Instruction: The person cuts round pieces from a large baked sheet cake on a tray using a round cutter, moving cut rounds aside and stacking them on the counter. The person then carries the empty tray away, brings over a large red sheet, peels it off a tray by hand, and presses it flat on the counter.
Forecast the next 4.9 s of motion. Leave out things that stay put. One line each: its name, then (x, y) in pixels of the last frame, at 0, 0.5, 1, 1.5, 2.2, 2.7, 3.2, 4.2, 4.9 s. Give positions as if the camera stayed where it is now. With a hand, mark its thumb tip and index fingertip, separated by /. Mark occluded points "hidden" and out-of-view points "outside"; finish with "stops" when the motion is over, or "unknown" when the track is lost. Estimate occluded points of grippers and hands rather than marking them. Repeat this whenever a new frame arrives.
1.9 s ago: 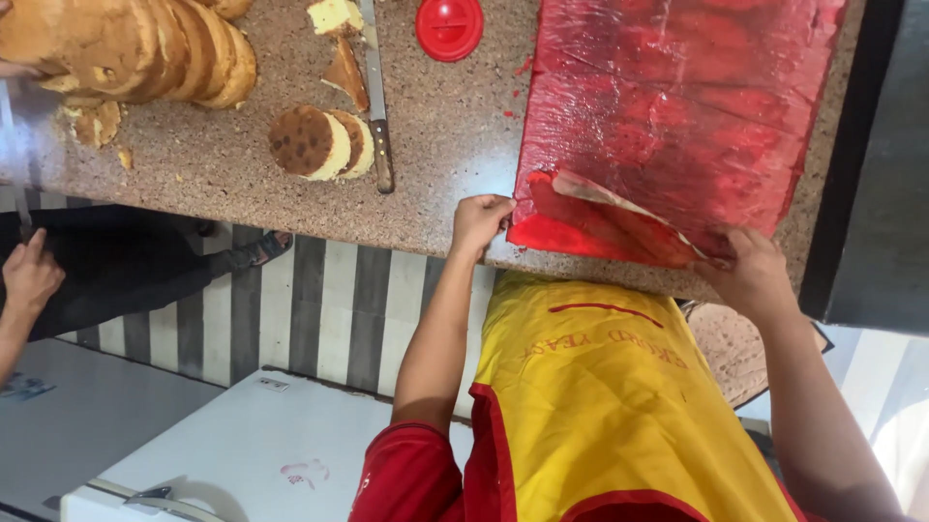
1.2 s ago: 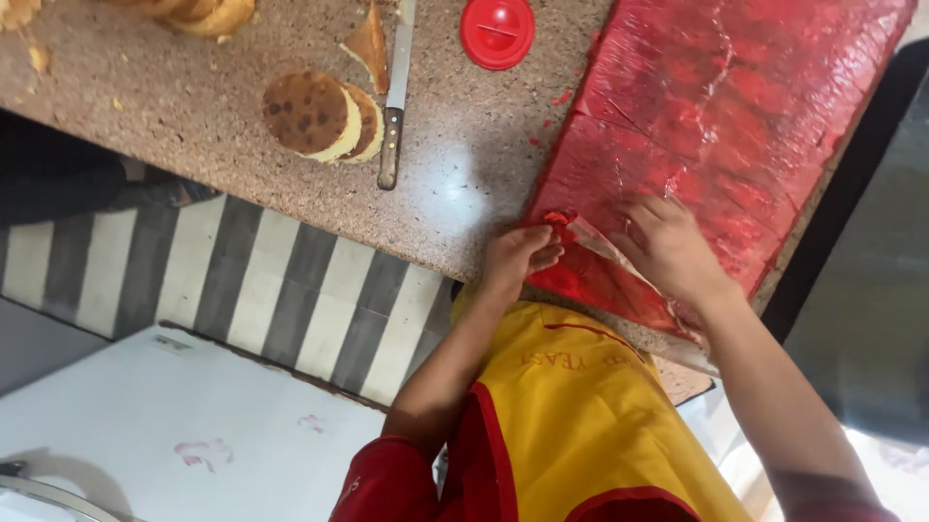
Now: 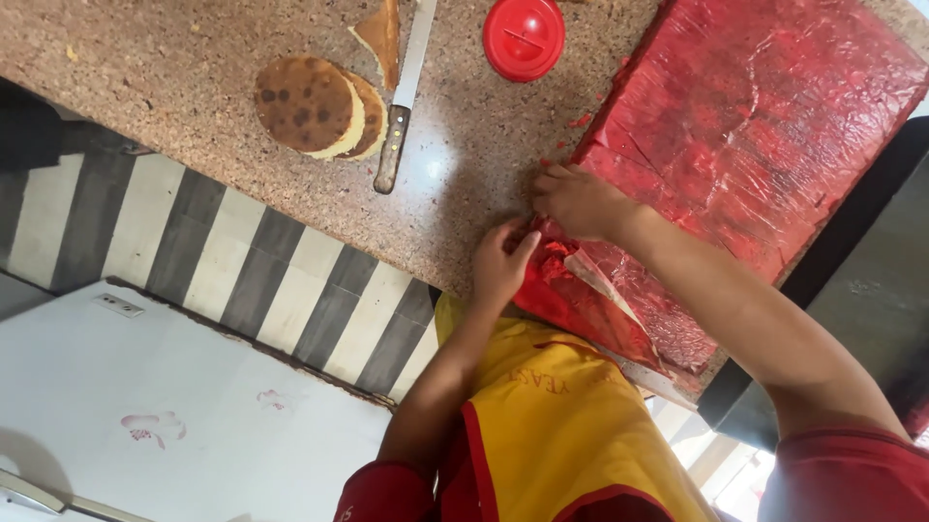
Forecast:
red-stained baking paper: (723, 171) (718, 168) (728, 169) (725, 166) (713, 154) (720, 127) (721, 123) (701, 122) (682, 149)
left hand: (539, 239)/(532, 230) (547, 251)/(545, 244) (537, 257)/(531, 251) (552, 242)/(544, 235) (580, 127)/(574, 130) (588, 128)/(580, 124) (584, 140)/(571, 138) outside outside
right hand: (554, 226)/(543, 215) (571, 228)/(561, 209) (566, 208)/(558, 191) (587, 218)/(577, 206) (596, 108)/(596, 102) (595, 108)/(587, 100) (619, 117)/(606, 100) (633, 29)/(623, 5) outside

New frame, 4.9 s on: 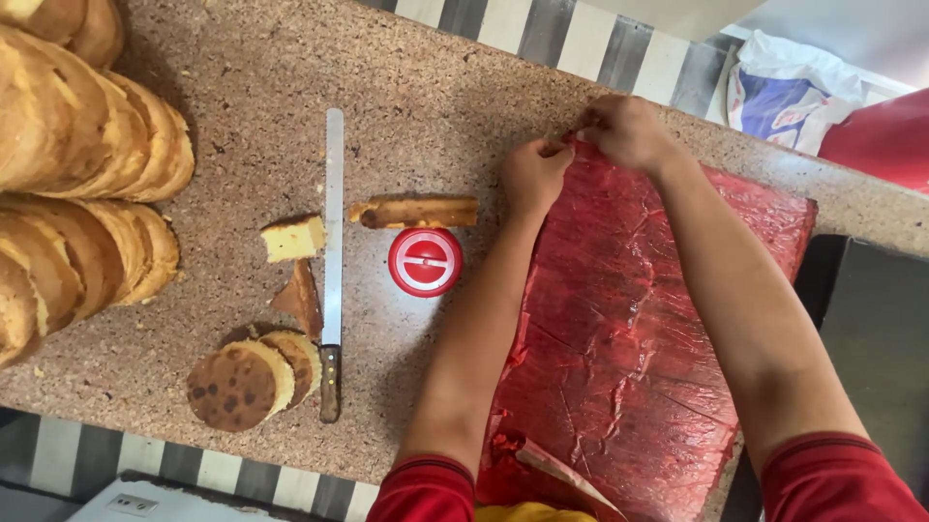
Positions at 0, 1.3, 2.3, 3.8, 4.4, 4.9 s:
red-stained baking paper: (639, 331) (646, 326) (644, 302) (653, 306) (658, 301) (664, 294)
left hand: (572, 149)/(564, 153) (568, 135)/(552, 131) (553, 162)/(546, 147) (535, 203)/(535, 199) (531, 240)/(534, 228) (548, 248)/(544, 238)
right hand: (583, 135)/(584, 132) (581, 122)/(575, 117) (567, 158)/(561, 144) (559, 212)/(551, 192) (566, 237)/(555, 214) (559, 240)/(549, 223)

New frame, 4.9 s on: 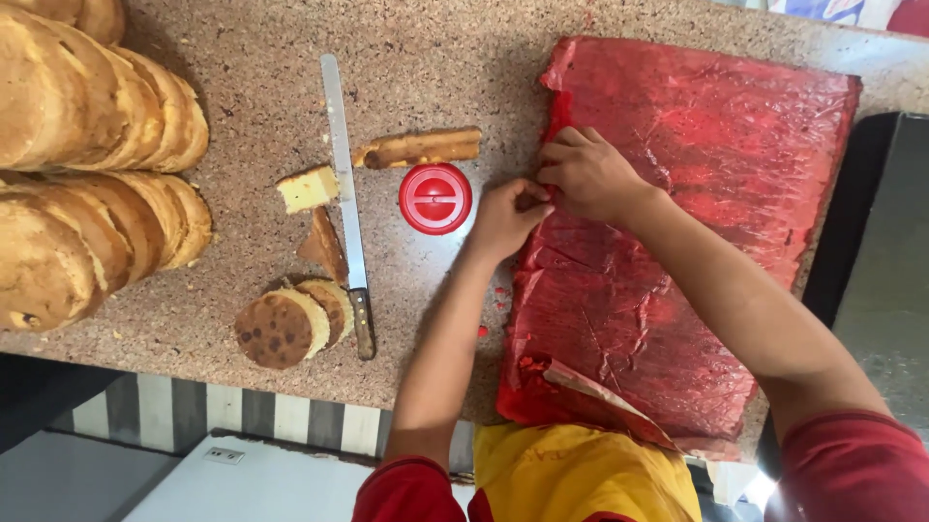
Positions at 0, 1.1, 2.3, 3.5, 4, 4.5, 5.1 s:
red-stained baking paper: (675, 235) (669, 239) (653, 279) (626, 226) (628, 224) (629, 222) (618, 223)
left hand: (548, 208)/(544, 199) (526, 289)/(502, 277) (575, 296)/(567, 290) (489, 213)/(485, 202) (532, 214)/(527, 212) (506, 181)/(497, 182) (550, 166)/(542, 168)
right hand: (555, 197)/(543, 182) (563, 370)/(572, 356) (652, 388)/(666, 381) (520, 277)/(538, 269) (513, 251)/(538, 245) (532, 245)/(539, 243) (526, 234)/(555, 210)

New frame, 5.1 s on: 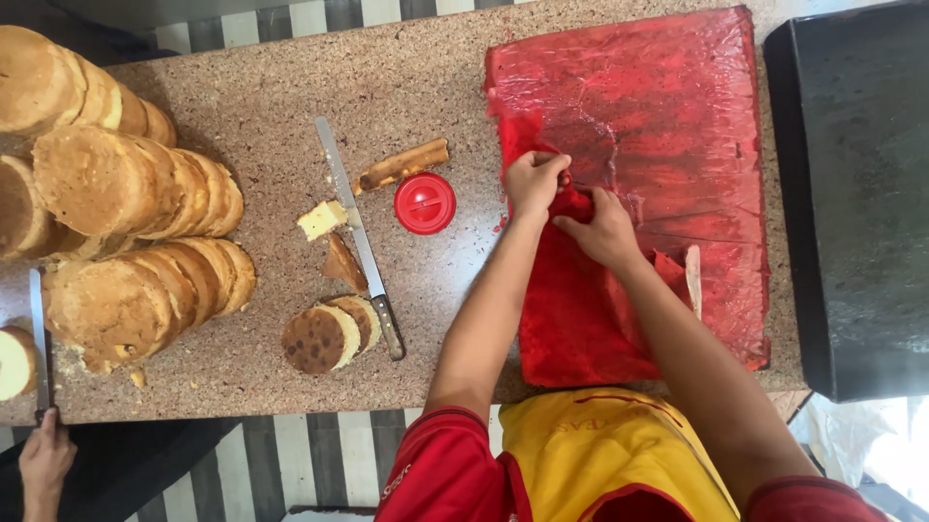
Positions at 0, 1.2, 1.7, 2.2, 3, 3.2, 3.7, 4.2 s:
red-stained baking paper: (639, 181) (640, 200) (642, 202) (642, 195) (644, 176) (642, 178) (645, 157) (638, 157)
left hand: (563, 156)/(557, 160) (507, 51)/(504, 63) (512, 54)/(504, 57) (523, 54)/(517, 60) (532, 55)/(528, 62) (532, 43)/(525, 49) (530, 13)/(528, 14) (527, 12)/(526, 12)
right hand: (560, 214)/(579, 187) (560, 192)/(566, 196) (573, 184)/(586, 184) (645, 18)/(648, 26) (638, 34)/(637, 45) (637, 35)/(640, 42) (643, 11)/(648, 17) (650, 5)/outside

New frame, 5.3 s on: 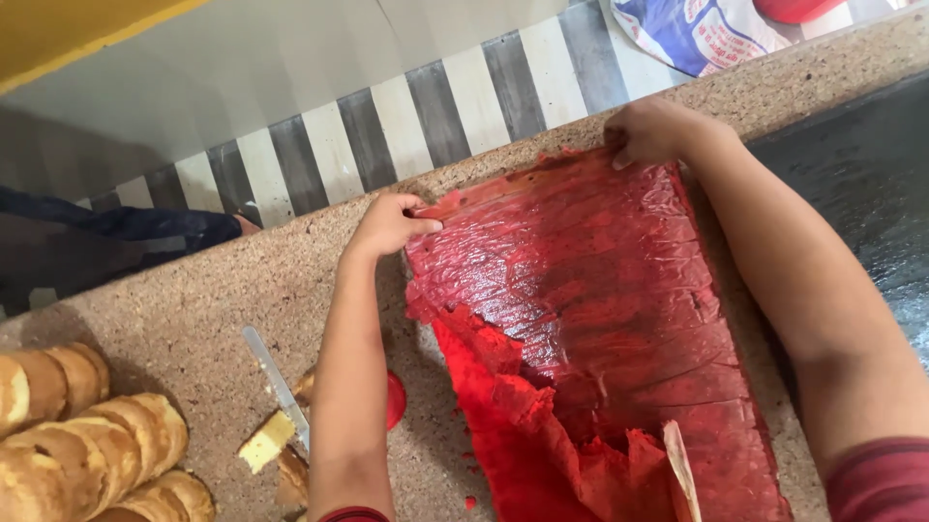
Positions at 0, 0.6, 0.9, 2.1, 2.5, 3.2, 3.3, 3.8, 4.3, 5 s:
red-stained baking paper: (588, 322) (594, 311) (604, 316) (615, 331) (629, 329) (629, 332) (630, 331) (625, 327) (623, 325) (635, 325)
left hand: (439, 229)/(429, 218) (470, 230)/(467, 216) (485, 235)/(479, 225) (491, 280)/(486, 266) (512, 298)/(505, 286) (511, 310)/(502, 299) (509, 306)/(502, 297) (506, 305)/(499, 297) (507, 305)/(498, 298) (511, 322)/(500, 314)
right hand: (623, 173)/(616, 153) (606, 155)/(588, 130) (621, 162)/(607, 153) (636, 175)/(620, 170) (650, 177)/(641, 168) (668, 184)/(658, 167) (682, 170)/(671, 142) (662, 165)/(643, 132) (663, 168)/(648, 142) (662, 182)/(661, 175)

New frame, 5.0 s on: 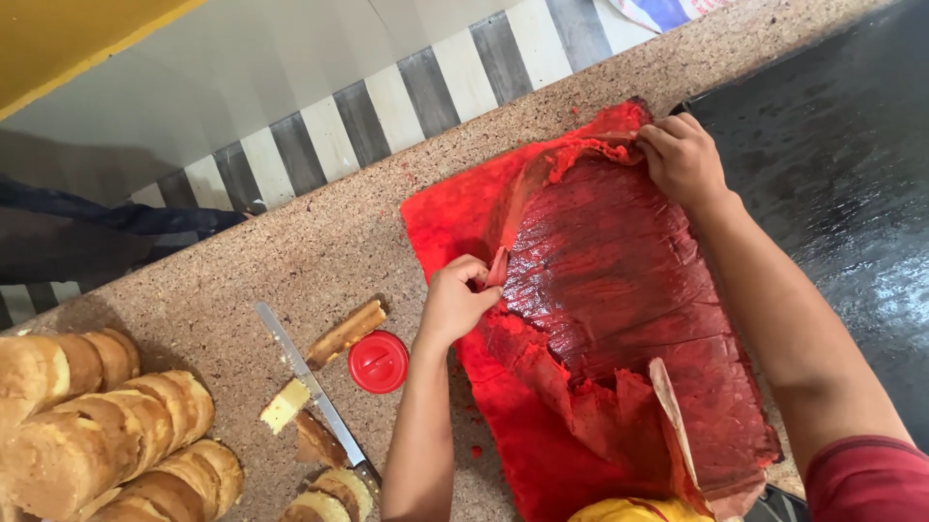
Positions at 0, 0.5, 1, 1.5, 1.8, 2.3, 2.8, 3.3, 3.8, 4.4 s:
red-stained baking paper: (621, 287) (623, 288) (631, 289) (622, 335) (637, 345) (690, 354) (715, 353) (713, 324) (713, 380) (731, 401)
left hand: (497, 291)/(485, 285) (572, 275)/(557, 270) (562, 210)/(563, 200) (530, 229)/(528, 218) (575, 179)/(575, 173) (700, 101)/(703, 96) (784, 299)/(775, 289) (715, 359)/(719, 324) (611, 324)/(598, 284) (610, 327)/(597, 286)
right hand: (641, 142)/(640, 134) (626, 203)/(630, 176) (599, 431)/(608, 392) (676, 422)/(688, 412) (727, 425)/(735, 409) (779, 444)/(783, 427) (791, 410)/(808, 397) (734, 327)/(730, 309) (777, 438)/(778, 426) (796, 488)/(801, 485)

